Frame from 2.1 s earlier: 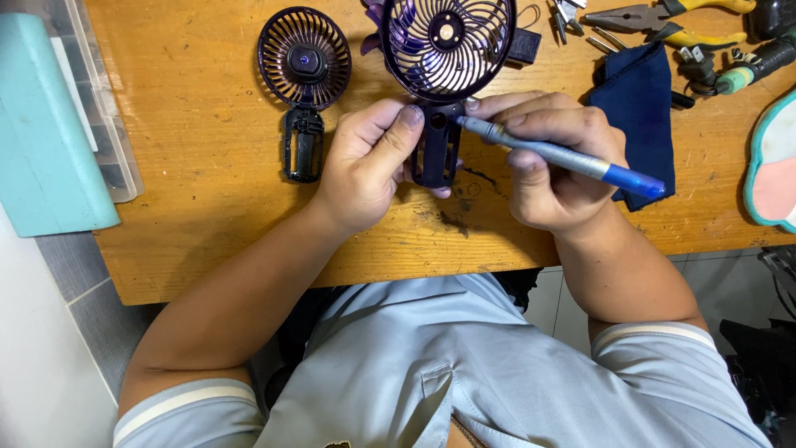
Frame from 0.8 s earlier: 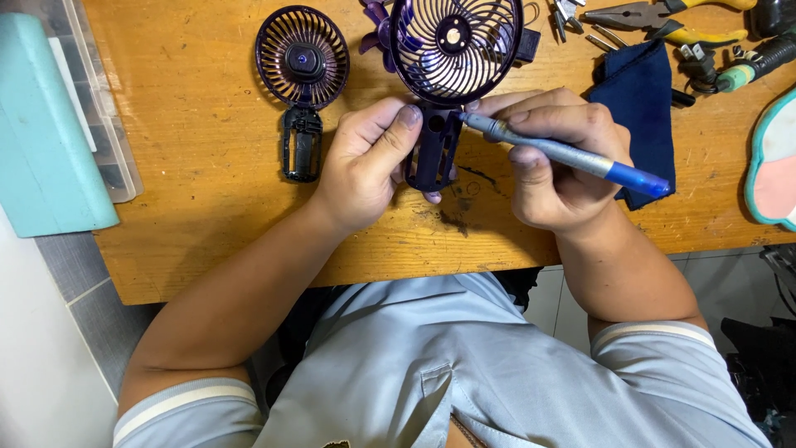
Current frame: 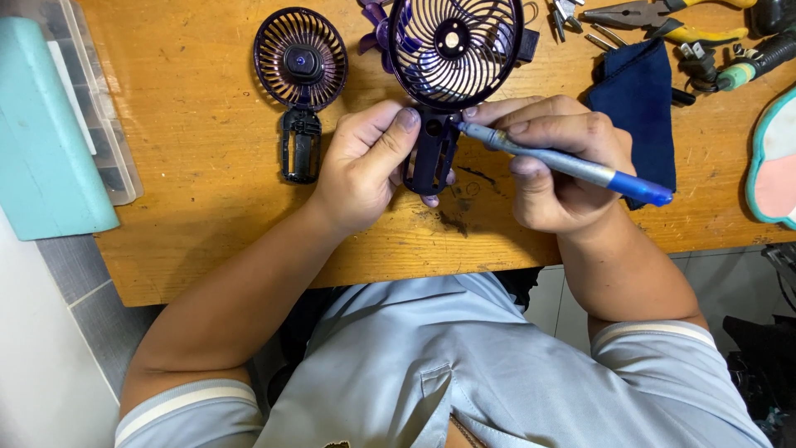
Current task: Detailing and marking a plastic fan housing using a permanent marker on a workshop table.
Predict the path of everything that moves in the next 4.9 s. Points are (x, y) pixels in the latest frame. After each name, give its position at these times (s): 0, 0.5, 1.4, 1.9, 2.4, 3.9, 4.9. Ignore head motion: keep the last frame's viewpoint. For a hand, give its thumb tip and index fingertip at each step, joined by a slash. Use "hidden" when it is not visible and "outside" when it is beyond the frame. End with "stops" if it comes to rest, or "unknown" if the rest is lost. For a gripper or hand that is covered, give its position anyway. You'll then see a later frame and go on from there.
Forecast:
left hand: (414, 117)/(426, 154) (413, 116)/(430, 143) (411, 114)/(436, 135) (416, 119)/(429, 151) (417, 117)/(424, 154) (417, 120)/(436, 143) (416, 116)/(442, 129)
right hand: (524, 161)/(521, 137) (524, 164)/(518, 139) (525, 167)/(516, 142) (537, 162)/(531, 136) (536, 163)/(530, 140) (531, 165)/(526, 138) (538, 169)/(528, 143)

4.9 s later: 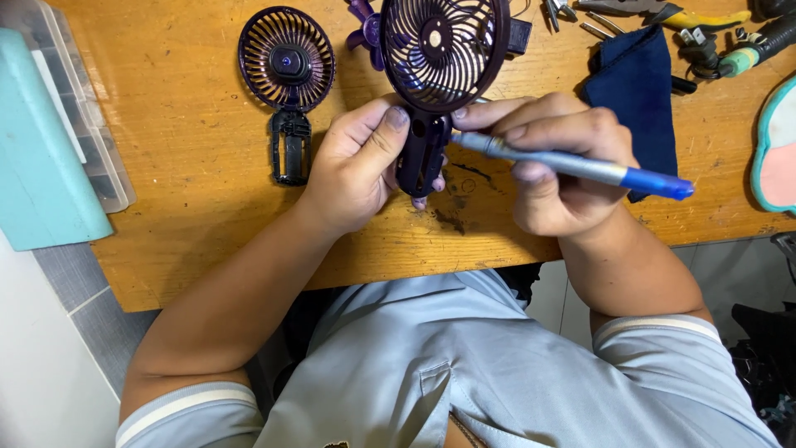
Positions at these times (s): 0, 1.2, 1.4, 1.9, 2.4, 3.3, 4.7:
purple fan housing with spiral grille: (433, 85) (428, 81) (426, 80) (426, 80) (431, 83) (431, 85) (442, 99)
silver and blue marker: (571, 164) (560, 177) (560, 176) (562, 178) (573, 170) (566, 169) (574, 172)
left hand: (405, 115)/(433, 127) (401, 112)/(439, 121) (401, 111)/(436, 123) (399, 110)/(436, 122) (401, 112)/(432, 127) (400, 105)/(424, 130) (406, 118)/(431, 147)
right hand: (528, 168)/(519, 141) (515, 179)/(506, 154) (519, 177)/(511, 154) (518, 176)/(514, 155) (532, 170)/(526, 143) (525, 166)/(514, 140) (532, 172)/(519, 148)

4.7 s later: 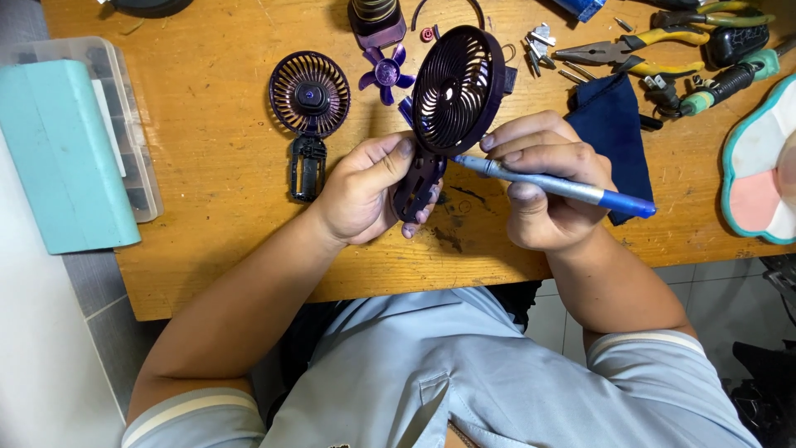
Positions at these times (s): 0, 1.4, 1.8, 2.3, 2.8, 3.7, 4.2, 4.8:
purple fan housing with spiral grille: (443, 127) (445, 131) (446, 130) (447, 131) (449, 131) (450, 114) (451, 110) (457, 104)
silver and blue marker: (553, 184) (552, 193) (553, 186) (554, 185) (554, 191) (532, 200) (535, 197) (543, 189)
left hand: (412, 142)/(433, 166) (416, 145)/(431, 171) (413, 147)/(435, 167) (414, 147)/(434, 168) (414, 147)/(436, 165) (417, 147)/(441, 148) (417, 147)/(446, 141) (417, 155)/(449, 140)
right hand: (518, 182)/(508, 166) (516, 194)/(506, 176) (521, 187)/(515, 165) (519, 185)/(513, 162) (519, 187)/(513, 171) (497, 187)/(498, 168) (498, 184)/(497, 167) (508, 181)/(509, 159)

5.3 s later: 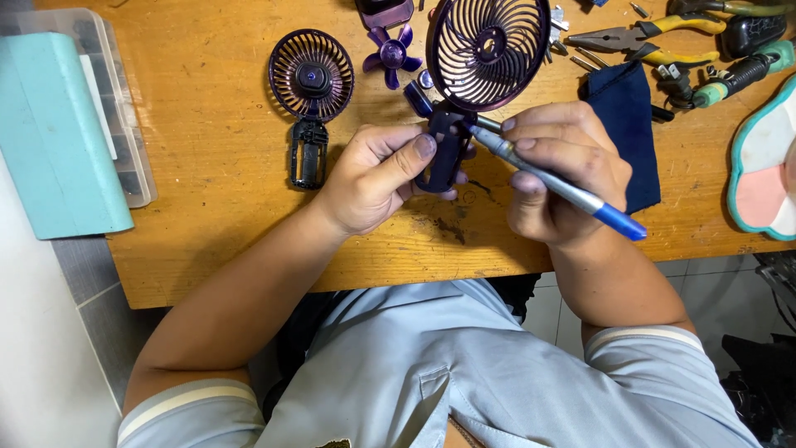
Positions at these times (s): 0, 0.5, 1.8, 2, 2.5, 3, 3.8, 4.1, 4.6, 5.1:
silver and blue marker: (557, 183) (549, 182) (551, 180) (552, 178) (548, 178) (539, 184) (536, 190) (540, 189) (557, 178) (554, 175)
left hand: (430, 147)/(454, 162) (432, 148)/(455, 158) (440, 155)/(463, 140) (442, 162)/(461, 138) (448, 172)/(448, 120) (456, 179)/(450, 121) (461, 177)/(441, 110) stops
right hand: (520, 174)/(523, 150) (514, 171)/(515, 148) (516, 169)/(518, 144) (516, 167)/(521, 142) (512, 167)/(511, 142) (507, 173)/(505, 151) (501, 181)/(501, 156) (503, 179)/(503, 156) (518, 167)/(514, 147) (516, 166)/(510, 147)

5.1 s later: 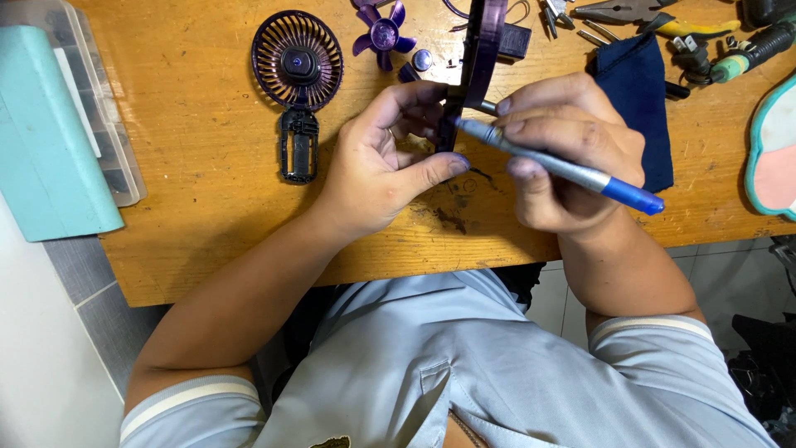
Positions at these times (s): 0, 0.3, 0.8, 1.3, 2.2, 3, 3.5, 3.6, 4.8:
silver and blue marker: (557, 164) (568, 150) (568, 150) (564, 157) (568, 154) (567, 159) (558, 171) (560, 170) (569, 162)
right hand: (515, 155)/(509, 134) (526, 147)/(517, 117) (529, 148)/(519, 121) (520, 153)/(512, 132) (525, 149)/(520, 124) (525, 153)/(517, 129) (512, 164)/(506, 142) (516, 163)/(509, 141) (529, 152)/(523, 124)

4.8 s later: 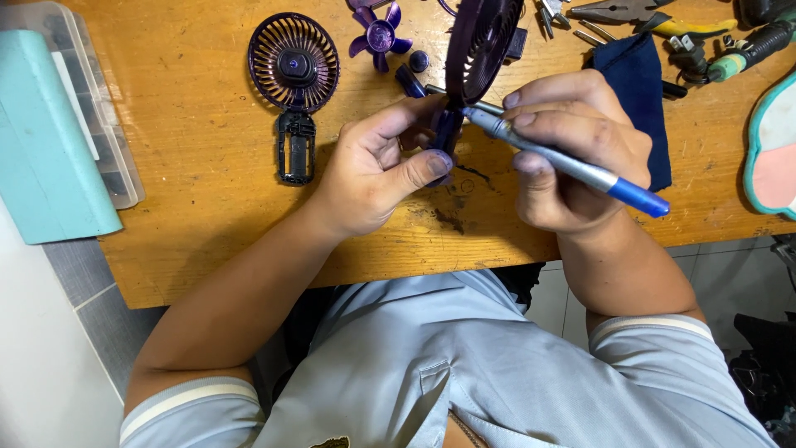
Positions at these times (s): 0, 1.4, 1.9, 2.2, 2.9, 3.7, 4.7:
silver and blue marker: (563, 162) (570, 163) (571, 161) (563, 167) (558, 169) (549, 179) (558, 175)
left hand: (446, 160)/(448, 94) (434, 161)/(450, 134) (435, 159)/(451, 134) (437, 159)/(452, 133) (441, 161)/(456, 117) (436, 155)/(457, 131) (434, 154)/(457, 134)
right hand: (523, 152)/(518, 124) (527, 152)/(522, 124) (529, 150)/(526, 125) (522, 157)/(517, 129) (519, 159)/(515, 131) (506, 175)/(501, 147) (514, 166)/(509, 141)

